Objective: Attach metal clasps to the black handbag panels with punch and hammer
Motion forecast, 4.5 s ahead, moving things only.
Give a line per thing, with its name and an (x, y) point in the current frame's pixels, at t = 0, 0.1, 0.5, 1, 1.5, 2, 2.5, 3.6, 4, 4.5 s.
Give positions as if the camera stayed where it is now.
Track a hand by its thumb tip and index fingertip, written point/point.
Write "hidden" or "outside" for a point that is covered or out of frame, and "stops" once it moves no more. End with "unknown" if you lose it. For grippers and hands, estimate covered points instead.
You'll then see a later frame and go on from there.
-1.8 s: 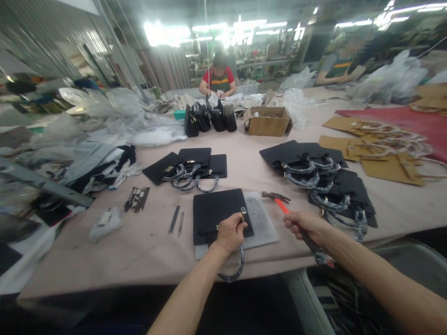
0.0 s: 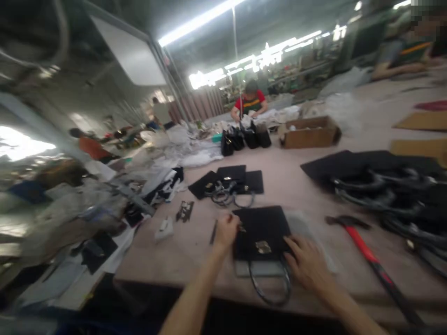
two-pronged metal punch: hidden (211, 220) (187, 239) stops
flat dark steel chisel: (214, 233) (214, 233) (214, 233) (214, 233) (214, 233) (214, 233) (214, 233) (235, 234) (246, 242) (250, 244)
right hand: (288, 253)/(282, 243) (290, 257)/(285, 244) (287, 254)/(280, 248) (288, 253)/(280, 254) (294, 259)/(279, 254) (273, 253)/(274, 249) (271, 253)/(272, 246) (273, 256)/(268, 257) (276, 256)/(269, 258) (277, 255)/(268, 254)

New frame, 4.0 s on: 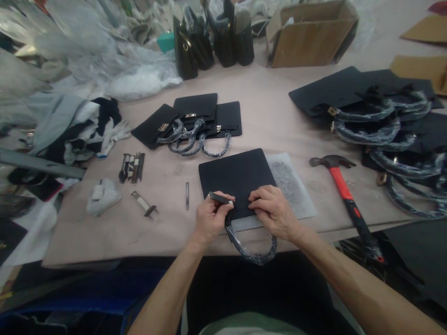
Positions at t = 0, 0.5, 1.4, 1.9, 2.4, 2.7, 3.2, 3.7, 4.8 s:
flat dark steel chisel: (221, 198) (226, 201) (218, 194) (221, 193) (225, 195) (228, 193) (226, 190) (225, 187) (234, 194)
left hand: (230, 203)/(230, 199) (235, 202)/(235, 200) (230, 198)/(226, 195) (232, 199)/(231, 196) (236, 200)/(236, 198) (236, 200)/(238, 197) (235, 199)/(236, 196) (235, 197)/(236, 195) (240, 201)/(241, 198)
right hand: (258, 208)/(250, 211) (259, 207)/(249, 208) (257, 208)/(238, 204) (259, 213)/(239, 203) (261, 219)/(241, 208) (264, 222)/(247, 219) (261, 219)/(243, 213) (258, 216)/(239, 208) (337, 200)/(343, 192)

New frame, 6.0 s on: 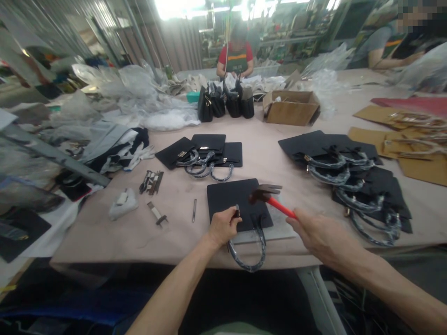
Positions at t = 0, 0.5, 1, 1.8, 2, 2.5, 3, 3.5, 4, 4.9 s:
flat dark steel chisel: (237, 210) (235, 214) (231, 215) (230, 215) (230, 214) (231, 215) (231, 215) (227, 209) (234, 210) (232, 205)
right hand: (287, 221)/(295, 229) (273, 215)/(269, 206) (253, 221)/(247, 219) (253, 222)/(241, 218) (253, 222)/(242, 221) (252, 222)/(242, 222) (252, 220)/(242, 221) (253, 222)/(241, 221) (254, 224)/(243, 224) (255, 226)/(242, 225)

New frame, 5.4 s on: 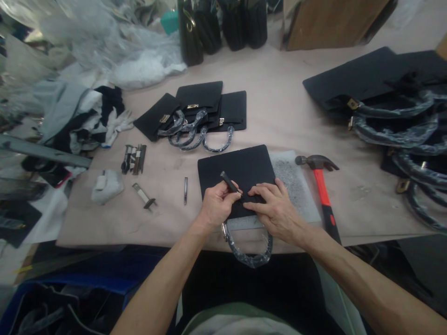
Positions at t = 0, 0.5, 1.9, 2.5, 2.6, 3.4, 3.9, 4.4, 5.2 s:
red-handled claw hammer: (325, 199) (325, 199) (356, 213) (446, 241) (404, 244) (351, 196) (350, 208) stops
flat dark steel chisel: (229, 182) (232, 183) (245, 191) (244, 190) (245, 191) (245, 193) (190, 166) (176, 177) (172, 189)
slim round metal punch: (186, 191) (186, 191) (186, 191) (186, 191) (186, 191) (186, 191) (186, 191) (186, 191) (223, 193)
left hand: (239, 194)/(240, 191) (240, 195)/(241, 192) (245, 201)/(245, 201) (245, 201)/(246, 200) (245, 201)/(246, 200) (246, 202)/(247, 199) (197, 172)/(206, 173) (183, 187)/(182, 186) (227, 188)/(225, 186)
right hand: (261, 209)/(243, 208) (261, 208)/(243, 207) (335, 202)/(342, 205) (357, 236)/(374, 256) (357, 239)/(369, 256) (344, 189)/(346, 202) (253, 213)/(251, 191) stops

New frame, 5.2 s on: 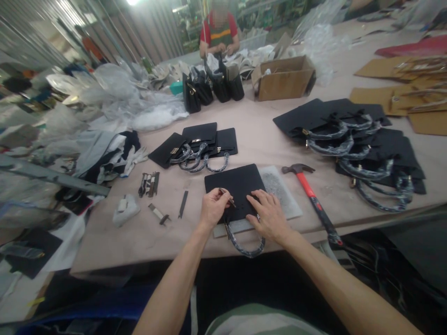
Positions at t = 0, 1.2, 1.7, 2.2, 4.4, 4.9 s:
red-handled claw hammer: (312, 198) (306, 188) (307, 181) (311, 191) (308, 197) (308, 197)
slim round metal punch: (226, 197) (236, 199) (236, 201) (235, 202) (197, 201) (197, 199)
left hand: (229, 193)/(226, 194) (237, 201)/(240, 202) (239, 202)/(242, 204) (239, 202)/(241, 204) (200, 203)/(204, 205) unknown
right hand: (249, 214)/(247, 197) (295, 195)/(298, 188) (293, 187)/(300, 196) (290, 195)/(297, 206) unknown

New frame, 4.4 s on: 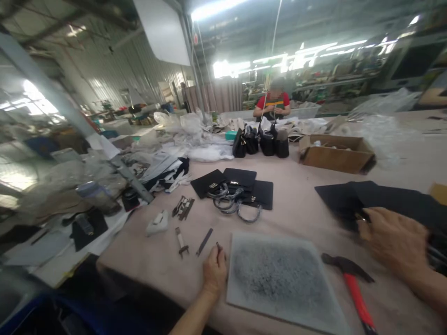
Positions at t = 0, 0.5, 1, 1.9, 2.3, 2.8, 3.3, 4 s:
black handbag panel with handle: (208, 183) (208, 183) (242, 185) (267, 254) (265, 253) (277, 255) (278, 253) (272, 257)
two-pronged metal punch: (181, 242) (181, 242) (181, 242) (181, 242) (181, 242) (181, 242) (180, 241) (221, 245)

